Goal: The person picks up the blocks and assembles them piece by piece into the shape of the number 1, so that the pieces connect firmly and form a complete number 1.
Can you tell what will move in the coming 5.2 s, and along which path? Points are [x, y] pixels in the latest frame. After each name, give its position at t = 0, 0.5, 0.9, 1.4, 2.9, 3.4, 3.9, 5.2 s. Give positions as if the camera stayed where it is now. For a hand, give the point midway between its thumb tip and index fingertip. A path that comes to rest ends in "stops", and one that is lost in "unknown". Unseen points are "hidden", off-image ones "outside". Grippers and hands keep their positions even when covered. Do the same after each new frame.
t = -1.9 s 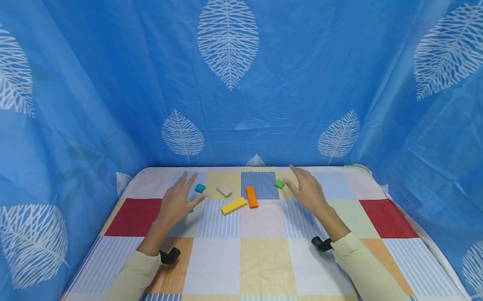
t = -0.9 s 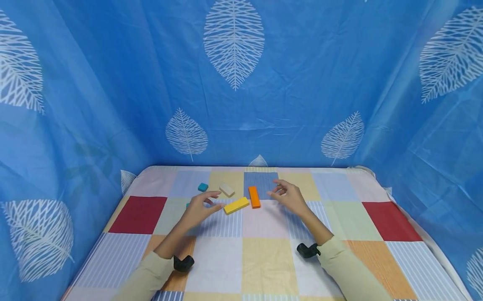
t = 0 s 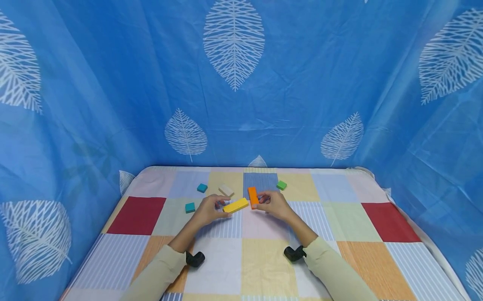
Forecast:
long yellow block: [236, 206] [236, 206] [236, 206] [236, 207] [246, 221] [248, 223] [249, 223] [256, 232]
long orange block: [254, 197] [254, 197] [254, 198] [252, 197] [258, 204] [258, 204] [256, 205] [260, 212]
left hand: [232, 208] [232, 211] [232, 211] [231, 211] [239, 222] [241, 224] [242, 225] [249, 234]
right hand: [256, 202] [255, 202] [256, 203] [259, 205] [266, 211] [261, 200] [255, 199] [260, 207]

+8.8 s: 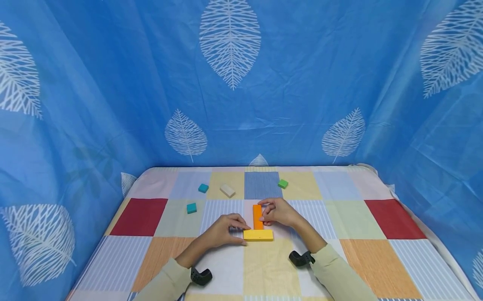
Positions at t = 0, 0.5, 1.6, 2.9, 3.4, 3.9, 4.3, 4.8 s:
right hand: [260, 213] [260, 213] [263, 207] [241, 192] [234, 190] [232, 193] stops

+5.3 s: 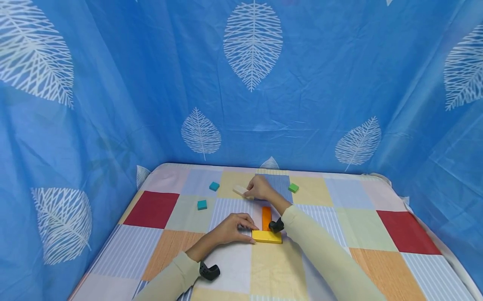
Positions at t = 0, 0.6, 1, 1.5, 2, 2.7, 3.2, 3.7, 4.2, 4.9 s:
beige wooden block: [241, 191] [245, 192] [245, 193] [247, 193] [256, 194] [265, 196] stops
right hand: [247, 195] [248, 189] [245, 191] [248, 192] [256, 193] [266, 196] [270, 196] stops

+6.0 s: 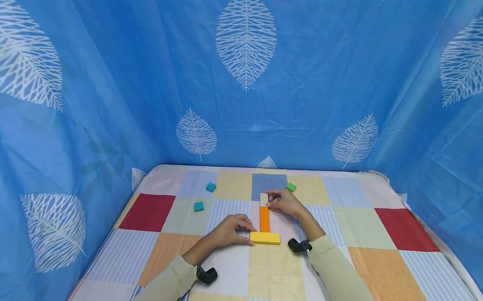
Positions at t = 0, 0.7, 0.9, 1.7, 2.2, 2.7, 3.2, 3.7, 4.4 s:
right hand: [267, 200] [267, 200] [267, 199] [270, 193] [279, 185] [291, 179] [300, 177] [306, 177] [299, 183]

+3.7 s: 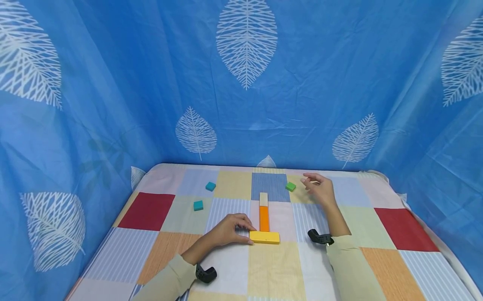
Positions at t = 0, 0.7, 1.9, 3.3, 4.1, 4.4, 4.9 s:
small green block: [291, 186] [291, 186] [290, 187] [289, 187] [278, 184] [272, 184] [267, 185]
right hand: [305, 177] [299, 183] [294, 188] [292, 188] [280, 185] [274, 186] [269, 185]

